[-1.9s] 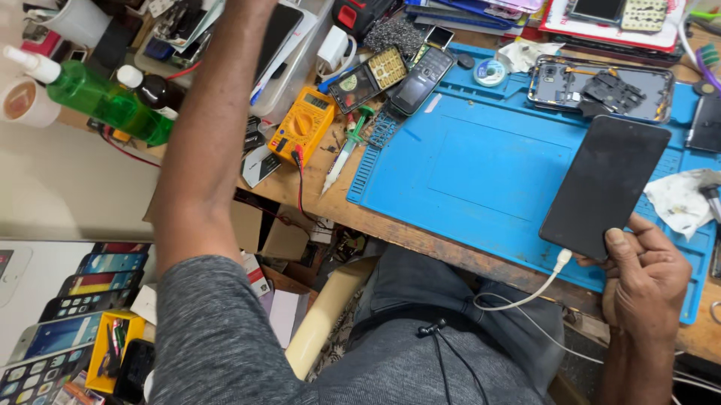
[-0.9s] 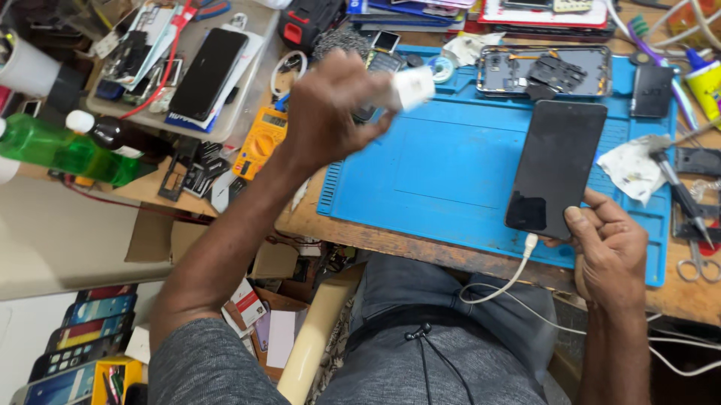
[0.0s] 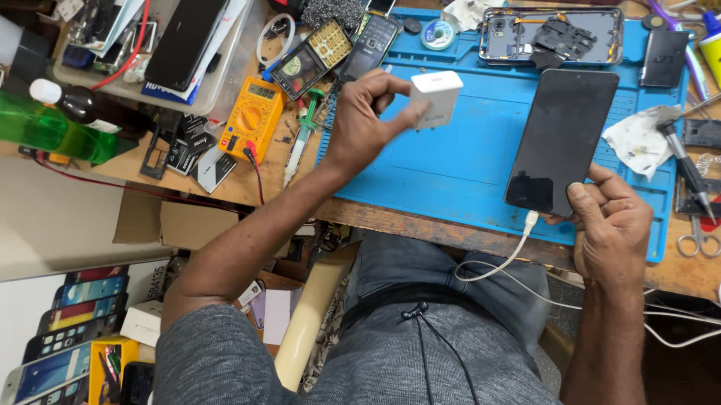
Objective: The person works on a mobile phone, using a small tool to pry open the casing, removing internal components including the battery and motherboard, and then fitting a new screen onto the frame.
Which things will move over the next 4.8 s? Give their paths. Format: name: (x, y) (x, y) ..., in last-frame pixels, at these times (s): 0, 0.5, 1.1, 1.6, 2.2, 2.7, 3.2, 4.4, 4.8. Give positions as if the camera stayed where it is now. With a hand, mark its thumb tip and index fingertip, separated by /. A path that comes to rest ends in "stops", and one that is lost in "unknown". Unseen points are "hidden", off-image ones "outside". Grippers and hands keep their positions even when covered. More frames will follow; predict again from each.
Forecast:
black smartphone with exposed back: (562, 143) (558, 144) (552, 144) (553, 141) (551, 143) (553, 144) (562, 140) (595, 131) (604, 127)
white charger adapter: (435, 98) (459, 53) outside outside hidden hidden hidden hidden hidden
left hand: (421, 106)/(417, 97) (444, 86)/(447, 53) unknown
right hand: (572, 186)/(571, 164) (571, 186)/(569, 161) (567, 187)/(565, 163) (569, 188)/(566, 162) (571, 187)/(568, 160) (572, 187)/(567, 160) (579, 179)/(576, 152) (600, 184)/(613, 152) (615, 181)/(628, 149)

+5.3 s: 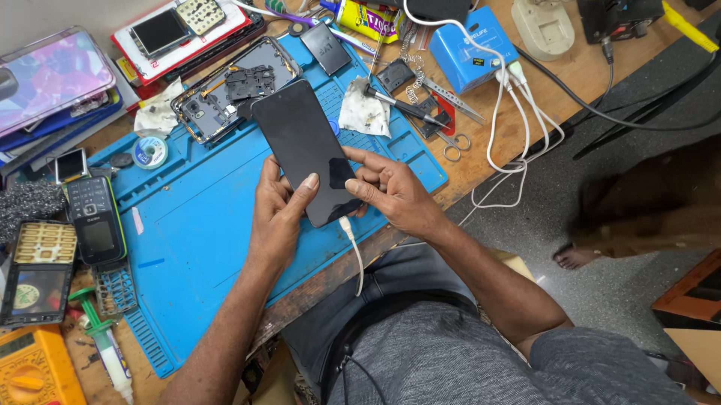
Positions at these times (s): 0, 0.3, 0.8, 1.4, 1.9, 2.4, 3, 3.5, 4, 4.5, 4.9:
black smartphone with exposed back: (306, 153) (307, 153) (300, 159) (269, 173) (317, 169) (323, 172) (229, 167) (155, 175) (210, 170) (212, 171) (227, 168)
white charging cable: (360, 270) (360, 270) (360, 270) (360, 270) (360, 270) (360, 270) (342, 253) (346, 257) (334, 248) (336, 249) (343, 251)
left hand: (314, 178)/(302, 151) (311, 175)/(302, 152) (301, 170)/(276, 138) (238, 180)/(271, 131) (300, 168)/(308, 146) (305, 170)/(315, 150) (194, 176)/(220, 133) (96, 196)/(136, 139) (157, 190)/(195, 134) (157, 195)/(212, 135) (171, 189)/(226, 132)
right hand: (348, 184)/(343, 147) (349, 186)/(344, 148) (340, 193)/(329, 151) (320, 157)/(318, 115) (338, 129)/(328, 100) (328, 141)/(321, 110) (309, 219)/(308, 224) (300, 230)/(305, 245) (278, 214)/(277, 222) (283, 211)/(284, 227) (302, 202)/(305, 220)

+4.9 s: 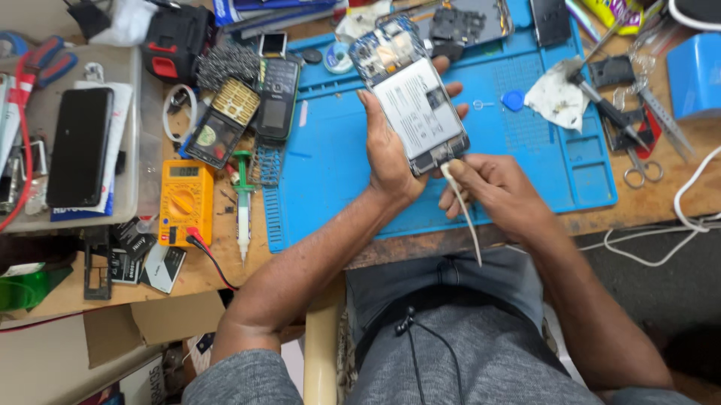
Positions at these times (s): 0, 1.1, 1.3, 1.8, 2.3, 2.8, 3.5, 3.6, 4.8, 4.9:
black smartphone with exposed back: (410, 97) (472, 133) (458, 136) (463, 141) (453, 140) (461, 144) (457, 148) (451, 145) (441, 147) (443, 149)
white charging cable: (470, 225) (436, 268) stops
left hand: (357, 94)/(426, 62) (463, 109)/(471, 99) (461, 107)/(463, 101) (462, 101)/(469, 93) (445, 109)/(454, 107) (444, 101)/(459, 113) (471, 119)/(465, 106) (466, 117)/(463, 105) (454, 121)/(454, 104) (455, 122)/(454, 106)
right hand: (455, 161)/(443, 179) (494, 98)/(496, 55) (481, 107)/(481, 62) (488, 101)/(491, 58) (470, 112)/(469, 71) (461, 110)/(467, 78) (471, 120)/(475, 71) (471, 116)/(474, 67) (463, 122)/(468, 67) (464, 122)/(469, 66)

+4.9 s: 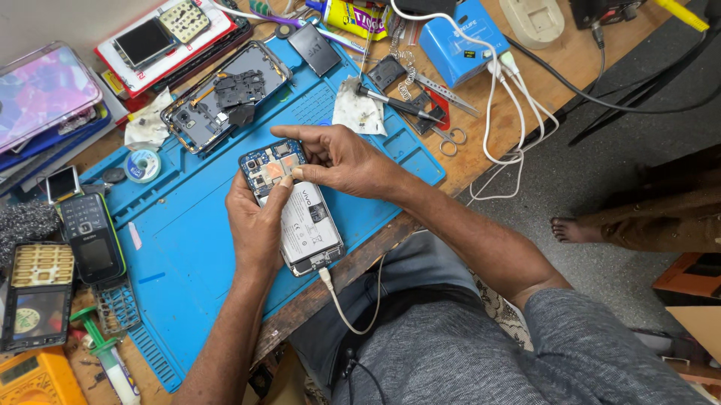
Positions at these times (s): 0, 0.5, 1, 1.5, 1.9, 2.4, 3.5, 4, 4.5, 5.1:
black smartphone with exposed back: (292, 207) (292, 205) (297, 201) (307, 144) (306, 150) (301, 159) (297, 161) (298, 160) (298, 153) (251, 161)
left hand: (288, 179)/(280, 165) (282, 181)/(279, 165) (274, 177)/(278, 157) (278, 175)/(277, 141) (298, 175)/(279, 144) (293, 175)/(283, 144) (299, 177)/(275, 140) (304, 178)/(275, 141) (275, 175)/(262, 141) (217, 184)/(263, 139)
right hand: (294, 177)/(270, 128) (289, 179)/(272, 130) (290, 171)/(277, 123) (329, 182)/(316, 124) (327, 174)/(313, 131) (313, 218)/(307, 136) (327, 208)/(304, 143) (333, 177)/(308, 140) (326, 199)/(312, 147) (258, 263)/(229, 175)

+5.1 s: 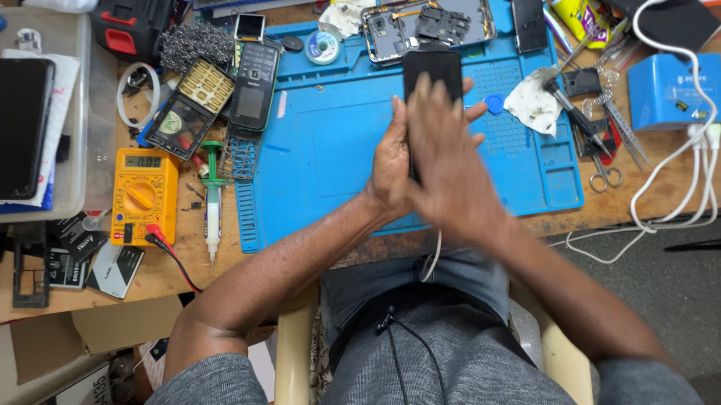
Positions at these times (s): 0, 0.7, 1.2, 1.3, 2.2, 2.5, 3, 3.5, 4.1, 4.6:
black smartphone with exposed back: (431, 96) (446, 77) (439, 141) (440, 131) (448, 154) (447, 157) (441, 153) (434, 151) (416, 129) (397, 115)
left hand: (394, 99)/(451, 82) (407, 85)/(452, 57) (408, 105)/(458, 106) (407, 103)/(458, 102) (445, 108)/(448, 113) (442, 103)/(443, 102) (427, 98)/(428, 94) (436, 106)/(432, 95) (378, 98)/(426, 68) (359, 90)/(404, 68)
right hand: (389, 187)/(417, 96) (367, 181)/(410, 86) (423, 53)/(430, 23) unknown

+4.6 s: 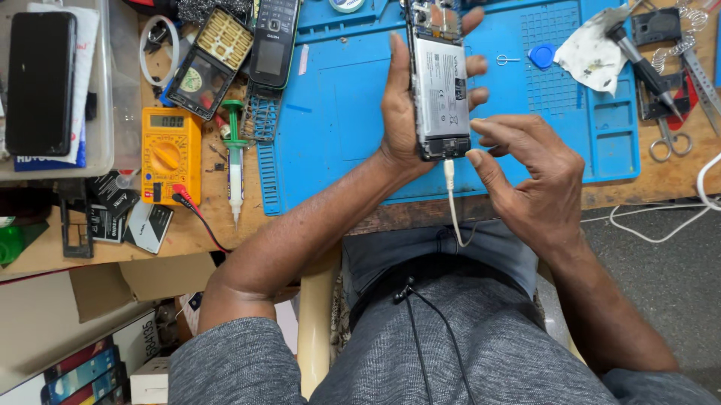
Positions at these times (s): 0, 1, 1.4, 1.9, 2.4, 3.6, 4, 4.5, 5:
black smartphone with exposed back: (438, 74) (467, 58) (468, 58) (479, 54) (480, 73) (473, 109) (476, 110) stops
left hand: (396, 44)/(449, 17) (468, 68)/outside (471, 71)/outside (472, 60)/(467, 28) (474, 51)/(469, 21) (473, 62)/(471, 40) (482, 64)/(479, 39) (486, 60)/(476, 43) (483, 66)/(473, 52)
right hand: (467, 157)/(474, 120) (489, 136)/(486, 117) (505, 124)/(494, 122) (520, 122)/(509, 115) (501, 136)/(501, 126) (511, 115)/(504, 112) (510, 120)/(503, 117) (514, 117)/(503, 119) (511, 122)/(498, 122)

